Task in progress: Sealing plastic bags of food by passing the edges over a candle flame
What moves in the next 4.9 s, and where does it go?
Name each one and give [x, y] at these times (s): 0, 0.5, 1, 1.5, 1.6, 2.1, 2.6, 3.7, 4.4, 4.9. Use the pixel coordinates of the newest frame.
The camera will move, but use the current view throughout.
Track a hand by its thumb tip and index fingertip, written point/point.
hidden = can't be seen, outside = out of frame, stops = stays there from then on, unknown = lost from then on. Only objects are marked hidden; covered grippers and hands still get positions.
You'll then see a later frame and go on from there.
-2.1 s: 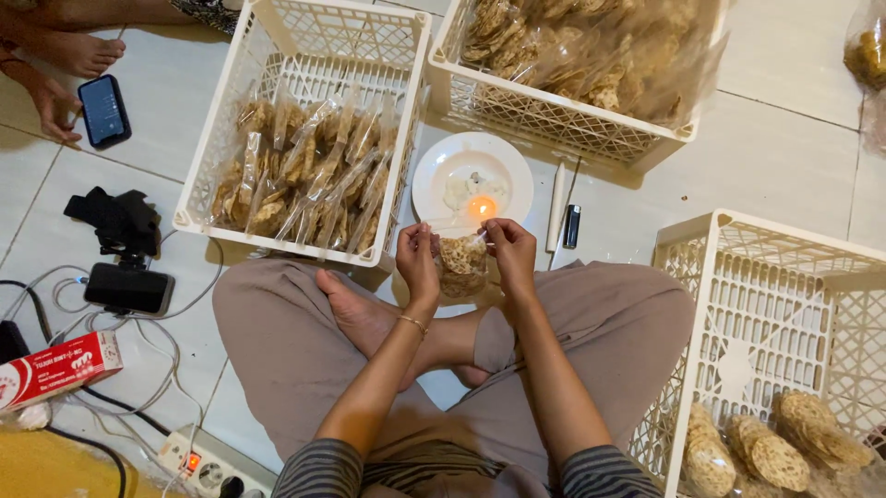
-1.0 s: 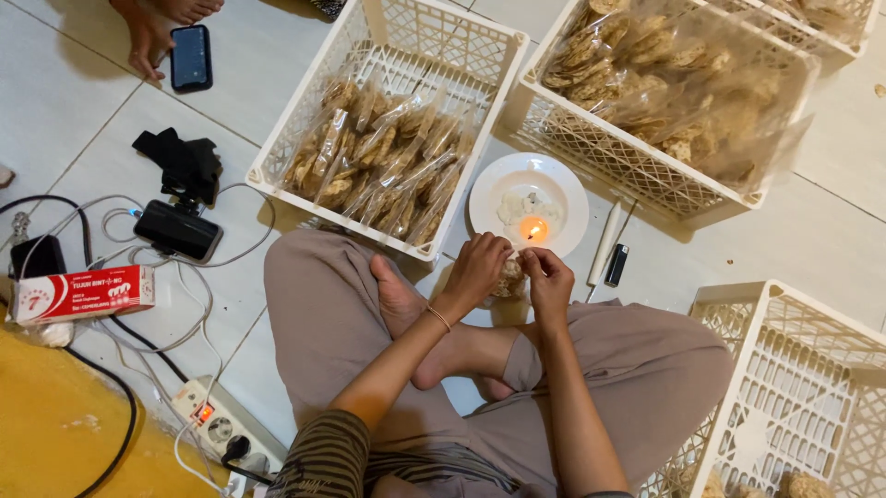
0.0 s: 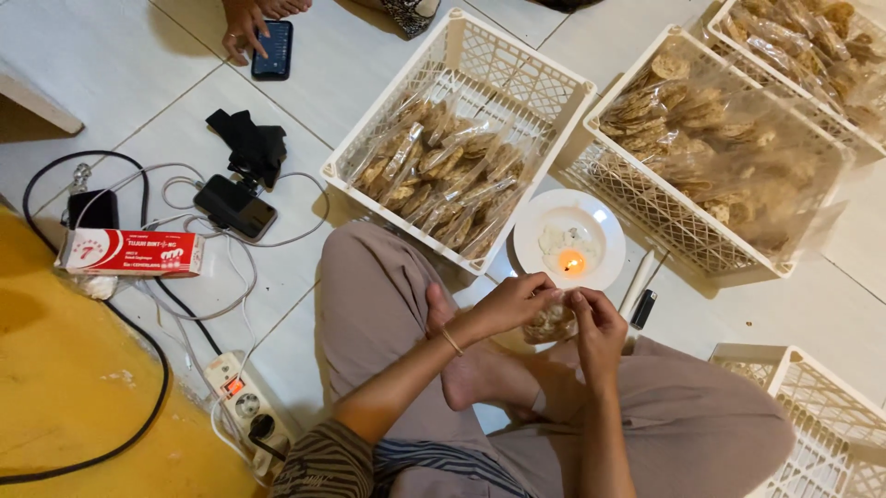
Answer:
small clear plastic bag of chips: [550, 320] [534, 346] [529, 332] [532, 325] [530, 326] [530, 319] [534, 320] [536, 323] [536, 323] [534, 302]
left hand: [560, 298]/[556, 299] [554, 314]/[539, 327] [536, 304]/[530, 315] [535, 311]/[532, 309] [530, 311]/[527, 308] [535, 306]/[532, 305] [536, 302]/[532, 305] [536, 307]/[532, 306] [536, 306]/[534, 308] [533, 285]/[532, 290]
right hand: [578, 293]/[571, 292] [568, 322]/[560, 323] [563, 317]/[557, 306] [541, 315]/[540, 302] [540, 314]/[539, 299] [543, 308]/[540, 305] [546, 307]/[544, 303] [551, 310]/[548, 305] [553, 310]/[549, 308] [553, 290]/[551, 282]

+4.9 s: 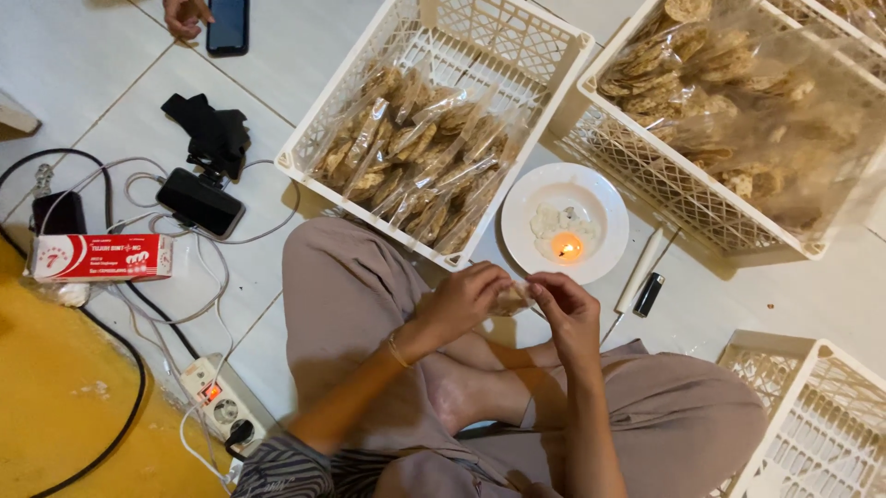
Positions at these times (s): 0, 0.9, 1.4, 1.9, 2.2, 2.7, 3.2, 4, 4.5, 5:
small clear plastic bag of chips: [509, 300] [522, 291] [521, 295] [514, 296] [520, 298] [523, 299] [530, 300] [526, 298] [528, 299] [521, 315]
left hand: [507, 282]/[506, 287] [523, 267]/[520, 270] [523, 269]/[524, 276] [523, 275]/[524, 282] [518, 278]/[510, 280] [521, 278]/[511, 283] [527, 281]/[520, 281] [518, 280]/[510, 286] [532, 273]/[533, 283] [534, 277]/[535, 294]
right hand: [532, 286]/[530, 277] [549, 270]/[540, 271] [551, 276]/[544, 274] [547, 280]/[537, 283] [549, 279]/[538, 286] [547, 276]/[540, 286] [554, 275]/[544, 284] [549, 278]/[540, 286] [556, 278]/[546, 286] [556, 291]/[556, 287]

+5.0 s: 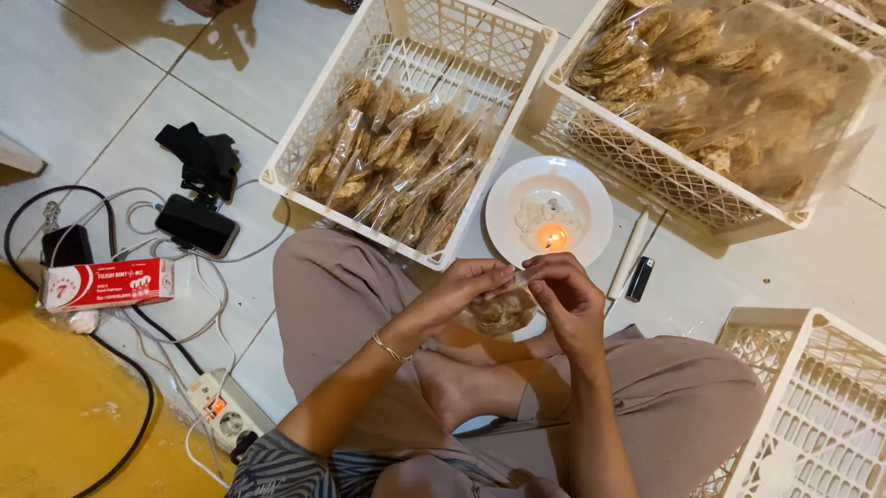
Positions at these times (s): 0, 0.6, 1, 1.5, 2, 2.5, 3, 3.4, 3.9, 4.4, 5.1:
small clear plastic bag of chips: [500, 307] [525, 291] [526, 291] [538, 287] [541, 286] [531, 290] [548, 285] [549, 280] [539, 298] [556, 297] [565, 294]
left hand: [511, 269]/[513, 286] [534, 268]/[535, 266] [536, 264]/[537, 262] [540, 263]/[540, 266] [545, 259]/[546, 269] [543, 262]/[547, 271] [548, 266]/[548, 263] [548, 261]/[552, 258] [550, 255]/[556, 259] [553, 248]/[563, 236] [533, 242]/[541, 247]
right hand: [532, 281]/[532, 277] [551, 275]/[549, 272] [556, 277]/[572, 245] [559, 274]/[572, 250] [565, 274]/[575, 254] [560, 275]/[561, 269] [566, 268]/[565, 262] [580, 268]/[567, 265] [572, 270]/[565, 267] [593, 261]/[585, 265] [609, 260]/[600, 264]

